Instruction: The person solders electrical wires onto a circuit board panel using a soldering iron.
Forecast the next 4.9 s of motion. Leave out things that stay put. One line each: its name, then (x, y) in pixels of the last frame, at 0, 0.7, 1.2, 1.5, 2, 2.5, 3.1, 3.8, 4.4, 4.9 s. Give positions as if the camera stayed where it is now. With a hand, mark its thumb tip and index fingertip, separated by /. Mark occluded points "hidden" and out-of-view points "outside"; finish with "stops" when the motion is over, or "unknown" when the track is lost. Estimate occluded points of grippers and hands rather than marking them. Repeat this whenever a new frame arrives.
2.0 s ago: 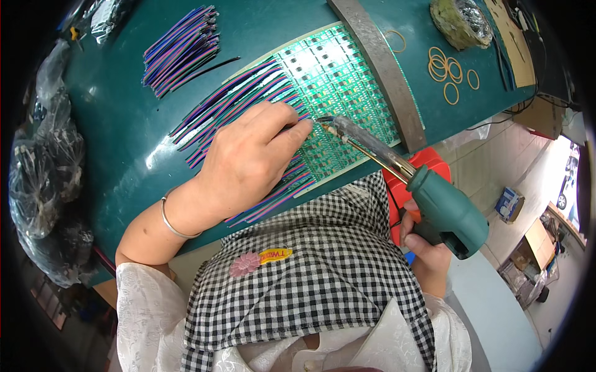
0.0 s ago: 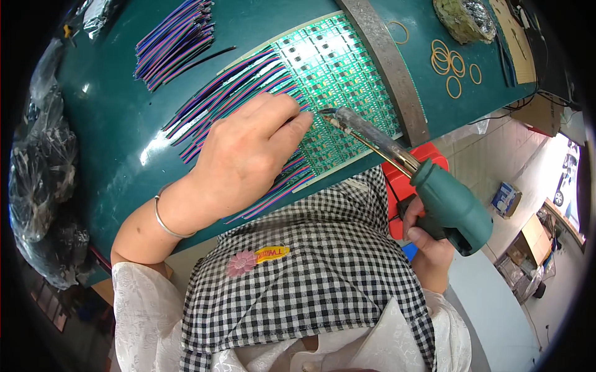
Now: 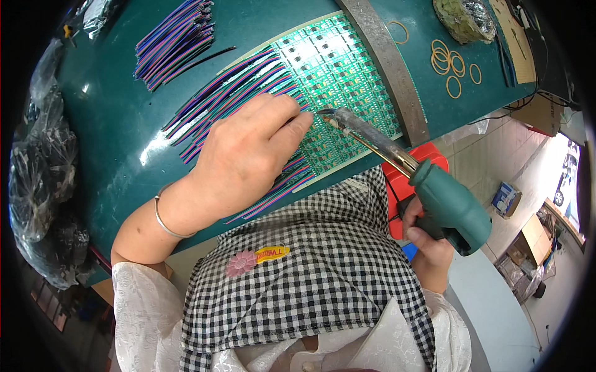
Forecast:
green soldering gun: (435, 188) (437, 187) (441, 186) (436, 185) (447, 181) (531, 150) (535, 132) (458, 194) (436, 190) (428, 190)
multicolored ribbon wire: (303, 109) (305, 107) hidden hidden hidden hidden (267, 131) hidden hidden hidden
multicolored ribbon wire: (199, 61) (199, 61) (199, 61) (199, 61) (199, 61) (199, 61) (212, 53) (303, 123) (303, 118) (306, 117)
left hand: (291, 138)/(307, 118) (289, 144)/(305, 118) (291, 146)/(307, 118) (290, 145)/(307, 118) (293, 146)/(305, 120) (288, 146)/(300, 124) (221, 59)/(217, 52) (293, 144)/(309, 129) (289, 141)/(310, 125) (288, 146)/(308, 126)
right hand: (404, 231)/(415, 203) (409, 231)/(418, 205) (413, 231)/(419, 201) (408, 232)/(417, 201) (417, 233)/(424, 183) (502, 186)/(498, 136) (513, 166)/(507, 123) (427, 244)/(434, 192) (408, 235)/(415, 208) (401, 226)/(407, 214)

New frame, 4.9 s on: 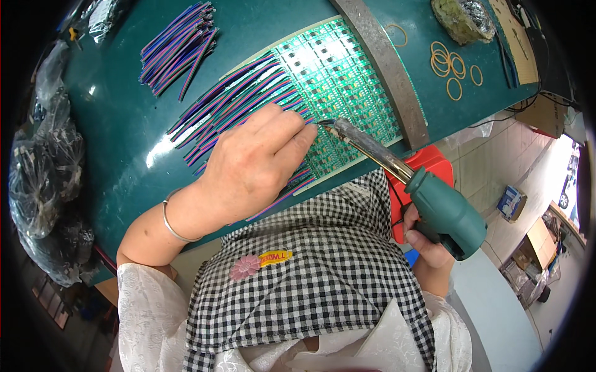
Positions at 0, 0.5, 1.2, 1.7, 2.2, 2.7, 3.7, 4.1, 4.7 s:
green soldering gun: (430, 193) (433, 187) (438, 190) (439, 191) (441, 187) (447, 188) (435, 193) (440, 193) (446, 192)
right hand: (403, 230)/(410, 218) (411, 234)/(419, 202) (415, 236)/(425, 194) (410, 236)/(423, 201) (417, 235)/(425, 194) (420, 237)/(429, 191) (410, 238)/(421, 204) (416, 237)/(428, 203) (421, 235)/(430, 189)

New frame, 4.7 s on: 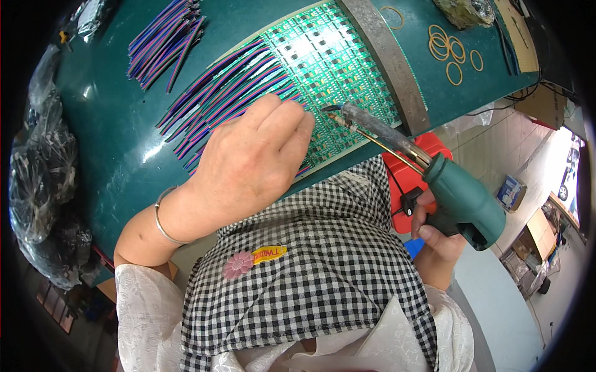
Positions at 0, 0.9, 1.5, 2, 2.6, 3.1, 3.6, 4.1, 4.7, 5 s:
green soldering gun: (448, 181) (469, 173) (542, 98) (540, 128) (509, 144) (492, 159) (461, 194) (443, 188) (454, 181) (444, 185)
multicolored ribbon wire: (183, 55) (183, 55) (183, 55) (200, 27) (178, 22) (261, 60) (303, 116) stops
left hand: (288, 146)/(307, 118) (291, 148)/(310, 118) (267, 145)/(271, 130) (211, 25)/(201, 27) (201, 13)/(197, 13) (269, 71)/(268, 57) (297, 137)/(307, 125) (291, 144)/(311, 125) unknown
right hand: (423, 227)/(431, 178) (439, 224)/(444, 171) (526, 119)/(515, 85) (510, 167)/(508, 118) (467, 197)/(476, 143) (455, 209)/(468, 158) (429, 239)/(439, 188) (417, 233)/(427, 188) (424, 232)/(431, 186) (420, 231)/(433, 181)

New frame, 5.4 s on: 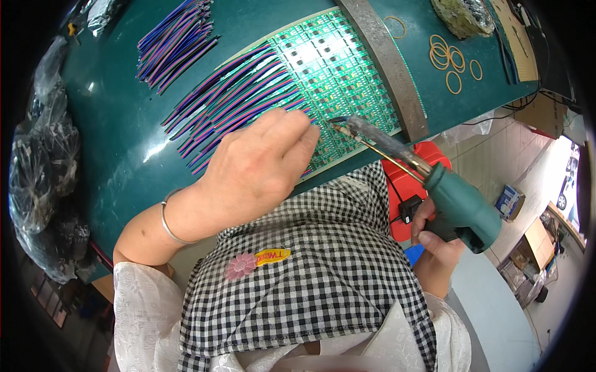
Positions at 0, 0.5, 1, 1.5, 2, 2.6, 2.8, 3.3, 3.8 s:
green soldering gun: (447, 190) (441, 192) (456, 189) (439, 193) (459, 186) (535, 104) (542, 116) (544, 138) (499, 178)
multicolored ribbon wire: (312, 120) hidden hidden hidden hidden hidden hidden (278, 142) hidden
multicolored ribbon wire: hidden hidden hidden hidden hidden hidden (189, 64) (203, 45) (270, 74)
left hand: (294, 152)/(314, 131) (294, 154)/(311, 133) (300, 155)/(313, 133) (299, 158)/(314, 133) (297, 159)/(310, 135) (293, 159)/(305, 139) (278, 131)/(278, 111) (218, 44)/(207, 40) (266, 84)/(267, 74)
right hand: (419, 237)/(429, 192) (417, 238)/(431, 187) (425, 238)/(433, 194) (418, 237)/(429, 188) (429, 239)/(435, 191) (517, 140)/(507, 99) (524, 138)/(517, 105) (507, 180)/(511, 134) (453, 235)/(466, 177)

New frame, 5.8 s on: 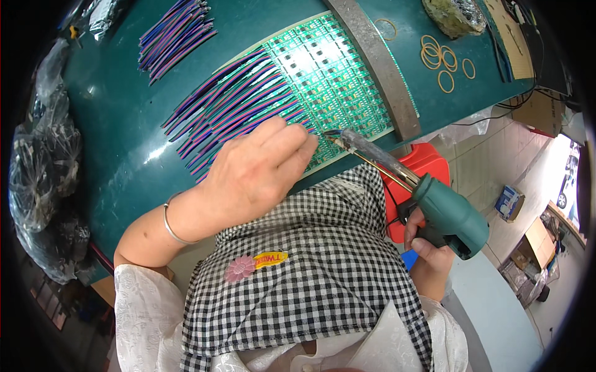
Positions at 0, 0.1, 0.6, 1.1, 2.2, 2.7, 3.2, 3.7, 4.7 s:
green soldering gun: (435, 200) (433, 199) (444, 197) (431, 203) (441, 197) (441, 194) (448, 196) (440, 198) (508, 163)
right hand: (414, 242)/(426, 194) (408, 242)/(421, 200) (415, 243)/(422, 205) (408, 240)/(413, 219) (420, 244)/(426, 199) (422, 243)/(425, 194) (426, 242)/(429, 196) (420, 242)/(433, 191) (479, 210)/(477, 156)

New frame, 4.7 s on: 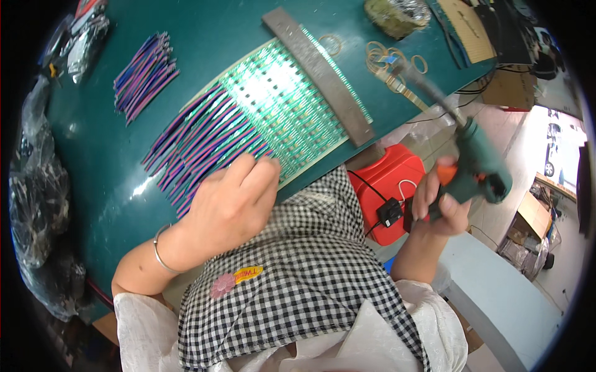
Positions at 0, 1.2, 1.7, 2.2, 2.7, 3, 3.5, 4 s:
green soldering gun: (475, 147) (514, 187) (429, 211) (415, 210) (407, 204) (404, 204) (417, 200) (411, 205)
multicolored ribbon wire: hidden (172, 71) (270, 157) (276, 161) (276, 161) (278, 162) (279, 160) hidden
left hand: (269, 182)/(272, 170) (175, 70)/(169, 70) (263, 175)/(277, 164) (260, 185)/(275, 168) (266, 187)/(280, 170) stops
right hand: (451, 199)/(443, 147) (463, 217)/(488, 170) (400, 252)/(410, 210) (390, 252)/(399, 218) (388, 246)/(393, 217) (387, 242)/(389, 226) (401, 244)/(404, 203) (392, 245)/(397, 216)

